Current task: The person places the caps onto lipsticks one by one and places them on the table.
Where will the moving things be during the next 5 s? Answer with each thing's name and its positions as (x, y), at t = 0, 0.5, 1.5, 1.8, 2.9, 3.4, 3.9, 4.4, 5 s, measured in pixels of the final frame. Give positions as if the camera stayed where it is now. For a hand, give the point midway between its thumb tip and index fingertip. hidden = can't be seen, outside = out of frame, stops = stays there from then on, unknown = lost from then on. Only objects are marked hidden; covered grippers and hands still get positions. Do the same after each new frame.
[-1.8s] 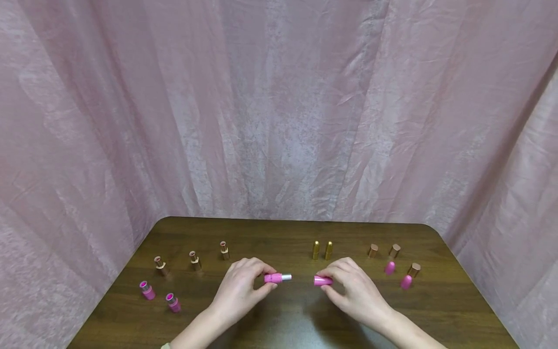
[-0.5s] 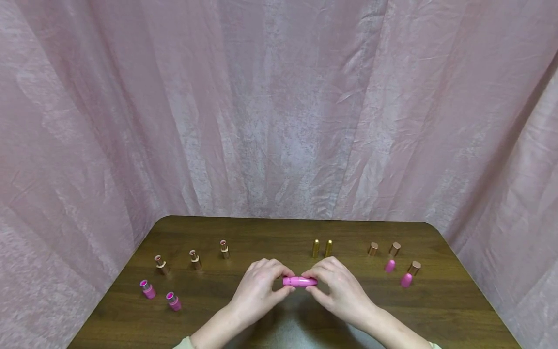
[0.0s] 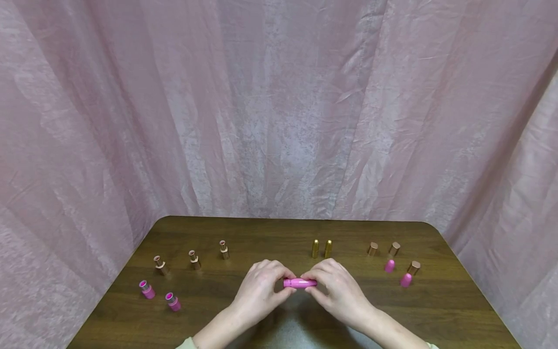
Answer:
pink lipstick tube: (289, 283) (291, 290) (297, 257) (300, 254) stops
pink lipstick cap: (306, 283) (305, 287) (299, 251) (301, 247) stops
left hand: (292, 284) (294, 291) (295, 258) (298, 253) (291, 243) (305, 271) (348, 302) (373, 302) (377, 301)
right hand: (301, 284) (300, 287) (330, 285) (335, 287) (351, 281) (379, 266) (386, 267) (385, 269) (382, 266)

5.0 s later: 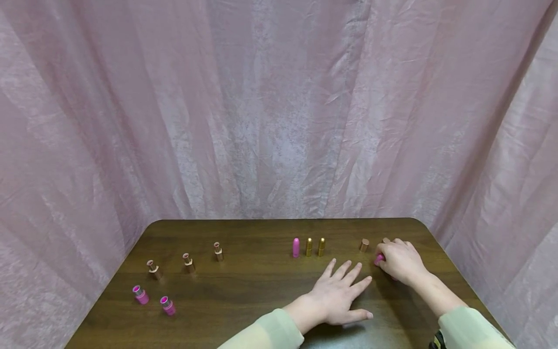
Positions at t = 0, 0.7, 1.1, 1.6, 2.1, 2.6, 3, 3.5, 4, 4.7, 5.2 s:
pink lipstick tube: (168, 305) (168, 305) (168, 305) (168, 305) (168, 305) (167, 304) (167, 303) (194, 286) (224, 280) (261, 275) (278, 273)
pink lipstick cap: (380, 258) (362, 263) (349, 272) (333, 281) (328, 284) (331, 287) (332, 287) (332, 285) (334, 280) (322, 275) (317, 273)
left hand: (369, 295) (332, 290) (292, 280) (212, 266) (167, 290) (170, 301) (170, 305) (196, 289) (222, 283) (258, 277) (274, 275)
right hand: (373, 260) (360, 264) (345, 272) (329, 281) (324, 285) (327, 288) (326, 288) (327, 286) (327, 281) (317, 276) (312, 275)

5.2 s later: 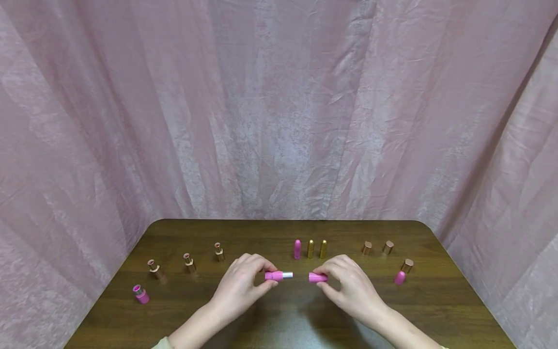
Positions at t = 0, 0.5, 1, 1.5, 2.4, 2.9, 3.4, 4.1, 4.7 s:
pink lipstick tube: (278, 276) (286, 278) (289, 280) (288, 281) (288, 284) (291, 291) (279, 270) (282, 253) (284, 253)
pink lipstick cap: (318, 277) (312, 279) (307, 281) (305, 282) (305, 285) (304, 288) (285, 262) (283, 245) (284, 246)
left hand: (274, 278) (283, 280) (288, 281) (290, 282) (292, 286) (294, 292) (279, 271) (281, 251) (282, 250)
right hand: (313, 278) (306, 279) (302, 281) (300, 283) (300, 286) (298, 288) (309, 281) (317, 291) (321, 292)

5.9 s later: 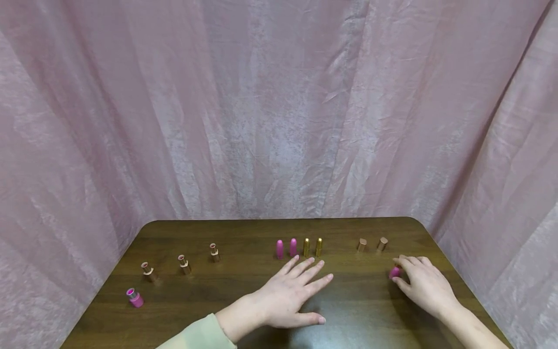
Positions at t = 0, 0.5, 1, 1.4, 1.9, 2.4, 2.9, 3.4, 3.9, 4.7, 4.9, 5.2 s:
pink lipstick tube: (135, 298) (135, 298) (135, 298) (135, 298) (135, 298) (135, 298) (134, 297) (134, 296) (134, 295) (166, 283) (181, 283) (198, 283)
pink lipstick cap: (395, 272) (394, 273) (395, 271) (382, 268) (363, 271) (348, 283) stops
left hand: (326, 295) (362, 316) (377, 316) (365, 311) (338, 304) (264, 279) (154, 261) (136, 291) (136, 294) (167, 286) (181, 285) (196, 285)
right hand: (390, 269) (388, 273) (389, 275) (377, 271) (358, 273) (343, 284) (338, 286) (339, 289) (339, 290) (338, 288) stops

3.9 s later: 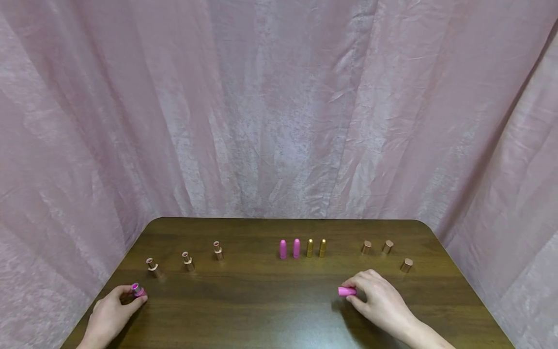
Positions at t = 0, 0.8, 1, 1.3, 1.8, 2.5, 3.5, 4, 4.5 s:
pink lipstick tube: (139, 291) (170, 280) (184, 280) (201, 281) (239, 277) (278, 279) (290, 284) (292, 284) (293, 292)
pink lipstick cap: (347, 291) (347, 289) (348, 288) (348, 286) (339, 282) (324, 279) (309, 285) stops
left hand: (140, 290) (171, 283) (184, 282) (199, 283) (235, 278) (274, 281) (291, 286) (294, 287) (297, 291)
right hand: (342, 292) (341, 290) (342, 289) (343, 287) (334, 282) (319, 281) (304, 286) stops

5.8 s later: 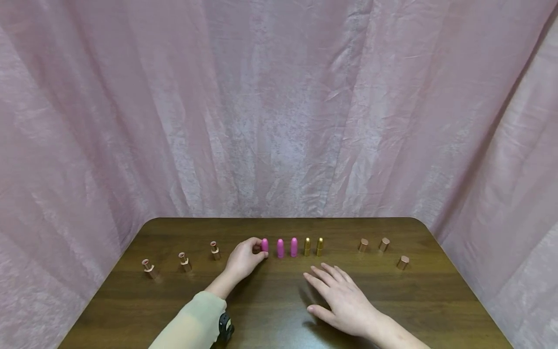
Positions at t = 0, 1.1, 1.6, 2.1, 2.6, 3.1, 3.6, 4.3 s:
bronze lipstick cap: (403, 262) (403, 262) (403, 262) (403, 262) (402, 262) (403, 260) (399, 256) (365, 272)
left hand: (264, 249) (264, 235) (277, 245) (316, 286) (359, 316) (371, 315) (360, 306) (290, 269)
right hand: (304, 289) (330, 279) (355, 261) (387, 256) (396, 261) (397, 264) (392, 260) (360, 272)

